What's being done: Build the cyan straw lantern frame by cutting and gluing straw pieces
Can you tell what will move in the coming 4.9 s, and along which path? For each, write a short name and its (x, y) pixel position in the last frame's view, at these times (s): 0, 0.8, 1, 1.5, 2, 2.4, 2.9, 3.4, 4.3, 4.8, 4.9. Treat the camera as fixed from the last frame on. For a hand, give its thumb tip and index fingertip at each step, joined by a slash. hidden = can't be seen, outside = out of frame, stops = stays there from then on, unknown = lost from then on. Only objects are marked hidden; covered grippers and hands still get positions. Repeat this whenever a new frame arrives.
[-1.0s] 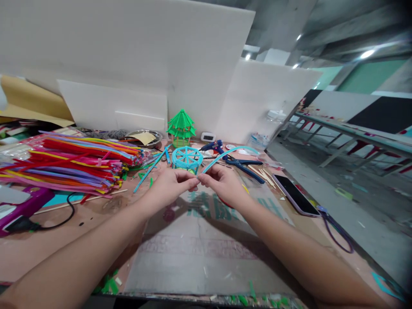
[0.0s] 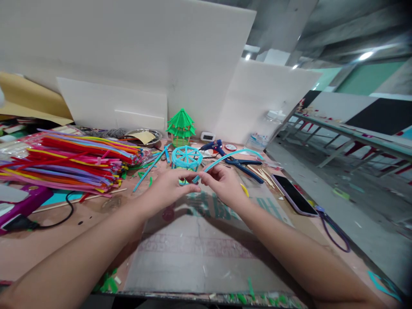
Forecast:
red and yellow handled scissors: (224, 193) (224, 193) (226, 187) (235, 182) (230, 193) (224, 177) (238, 174) (223, 175) (220, 180) stops
long curved cyan straw: (227, 156) (218, 163) (218, 163) (204, 149) (198, 150) (206, 148) (203, 140) (210, 139) (213, 150) (213, 158) (214, 163)
left hand: (198, 185)/(200, 181) (195, 185)/(193, 190) (196, 187)/(194, 192) (191, 174)/(189, 180) (190, 171)/(189, 177) (194, 172)/(193, 176) (189, 166)/(187, 173) (197, 165)/(196, 170) (198, 172)/(200, 175) (197, 173)/(197, 176) (197, 172)/(195, 176)
right hand: (199, 173)/(202, 179) (214, 178)/(213, 176) (227, 191)/(223, 178) (233, 187)/(228, 172) (223, 198)/(219, 183) (215, 179)/(215, 167) (227, 181)/(222, 173) (221, 184)/(213, 180) (220, 189)/(211, 185) (213, 191)/(212, 188) (213, 190)/(212, 188)

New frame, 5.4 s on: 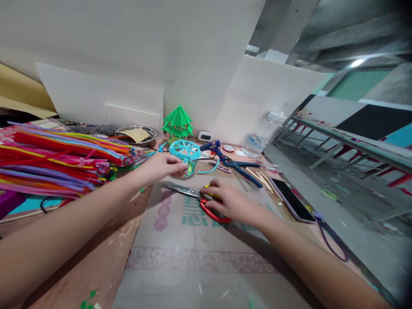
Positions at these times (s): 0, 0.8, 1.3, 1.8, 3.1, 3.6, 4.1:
long curved cyan straw: (214, 168) (214, 156) (213, 165) (203, 164) (215, 162) (209, 163) (210, 161)
left hand: (190, 168)/(187, 172) (196, 179)/(193, 184) (197, 184)/(195, 189) (198, 186)/(196, 192) (197, 187)/(197, 186) stops
right hand: (207, 201)/(200, 192) (202, 178)/(201, 178) (201, 180)/(204, 176) (197, 183)/(199, 183) (201, 178)/(203, 181) stops

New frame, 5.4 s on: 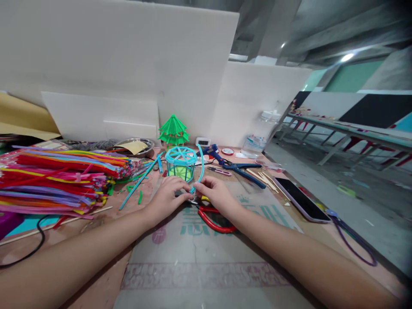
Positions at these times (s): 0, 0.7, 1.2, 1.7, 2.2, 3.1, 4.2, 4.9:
long curved cyan straw: (203, 166) (205, 165) (202, 165) (200, 166) (199, 166) (190, 163) (199, 170) (206, 175)
left hand: (193, 195)/(190, 194) (193, 194)/(192, 193) (192, 190)/(190, 194) (191, 188)/(191, 196) (194, 191)/(193, 196) (189, 182)/(189, 190) (199, 194)/(200, 201) (200, 198)/(203, 207)
right hand: (193, 184)/(199, 190) (194, 184)/(200, 189) (195, 183)/(196, 187) (193, 186)/(197, 190) (192, 188)/(195, 191) (211, 212)/(198, 199) (197, 202)/(199, 187) (199, 193)/(204, 195)

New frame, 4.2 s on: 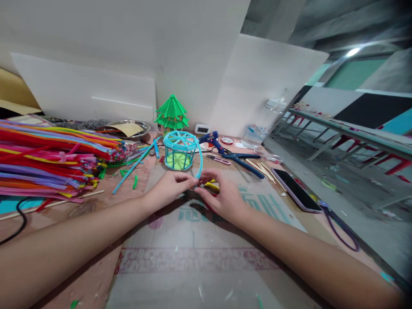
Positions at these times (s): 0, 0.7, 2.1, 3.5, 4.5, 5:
red and yellow handled scissors: (210, 190) (210, 190) (210, 190) (210, 190) (217, 181) (223, 179)
long curved cyan straw: (201, 155) (207, 161) (202, 160) (205, 158) (189, 118) (193, 124)
left hand: (200, 181)/(199, 188) (201, 185)/(203, 194) (202, 185)/(202, 192) (201, 188)/(202, 193) (185, 148)/(182, 156) (184, 154)/(182, 161)
right hand: (198, 188)/(200, 174) (200, 180)/(205, 182) (199, 181)/(199, 182) (198, 182)/(201, 183) (214, 186)/(205, 168) (213, 185)/(210, 175)

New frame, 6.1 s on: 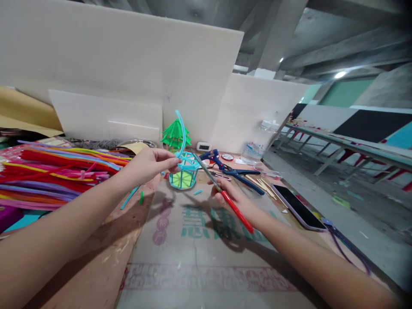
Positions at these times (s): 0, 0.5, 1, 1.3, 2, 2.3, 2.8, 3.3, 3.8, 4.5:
red and yellow handled scissors: (223, 193) (219, 199) (219, 200) (219, 201) (207, 213) stops
long curved cyan straw: (184, 136) (203, 151) (205, 153) (205, 156) (197, 166) (197, 166) (197, 166) (195, 166) (202, 162) (207, 172)
left hand: (181, 161)/(179, 166) (189, 182)/(190, 188) (191, 185)/(194, 190) (190, 186)/(189, 194) (191, 177)/(188, 186) (196, 189)/(195, 195) (194, 191)/(192, 190) (191, 189)/(196, 185) (193, 189)/(194, 190) (195, 194)/(198, 184)
right hand: (214, 196)/(211, 186) (211, 208)/(207, 198) (210, 208)/(206, 199) (208, 209)/(208, 202) (210, 216)/(201, 200) (208, 204)/(208, 203) (213, 186)/(212, 187) (203, 176)/(204, 173) (199, 183)/(201, 187) (195, 194)/(196, 196)

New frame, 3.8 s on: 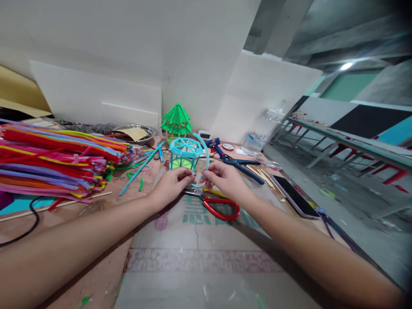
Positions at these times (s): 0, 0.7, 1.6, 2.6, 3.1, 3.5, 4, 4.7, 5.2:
long curved cyan straw: (206, 149) (210, 160) (214, 157) (219, 157) (212, 157) (213, 159) (210, 158) (203, 146) (205, 123)
left hand: (195, 177)/(196, 178) (198, 182)/(200, 172) (198, 185)/(206, 174) (202, 187)/(200, 186) (200, 185)/(200, 190) (201, 186)/(200, 189) (201, 183)/(198, 195) (199, 174)/(194, 183) (198, 162)/(191, 172)
right hand: (202, 171)/(204, 175) (198, 182)/(198, 183) (202, 179)/(204, 185) (203, 178)/(205, 186) (204, 178)/(203, 181) (202, 179)/(203, 184) (201, 181)/(201, 184) (214, 198)/(205, 187) (211, 202)/(198, 184)

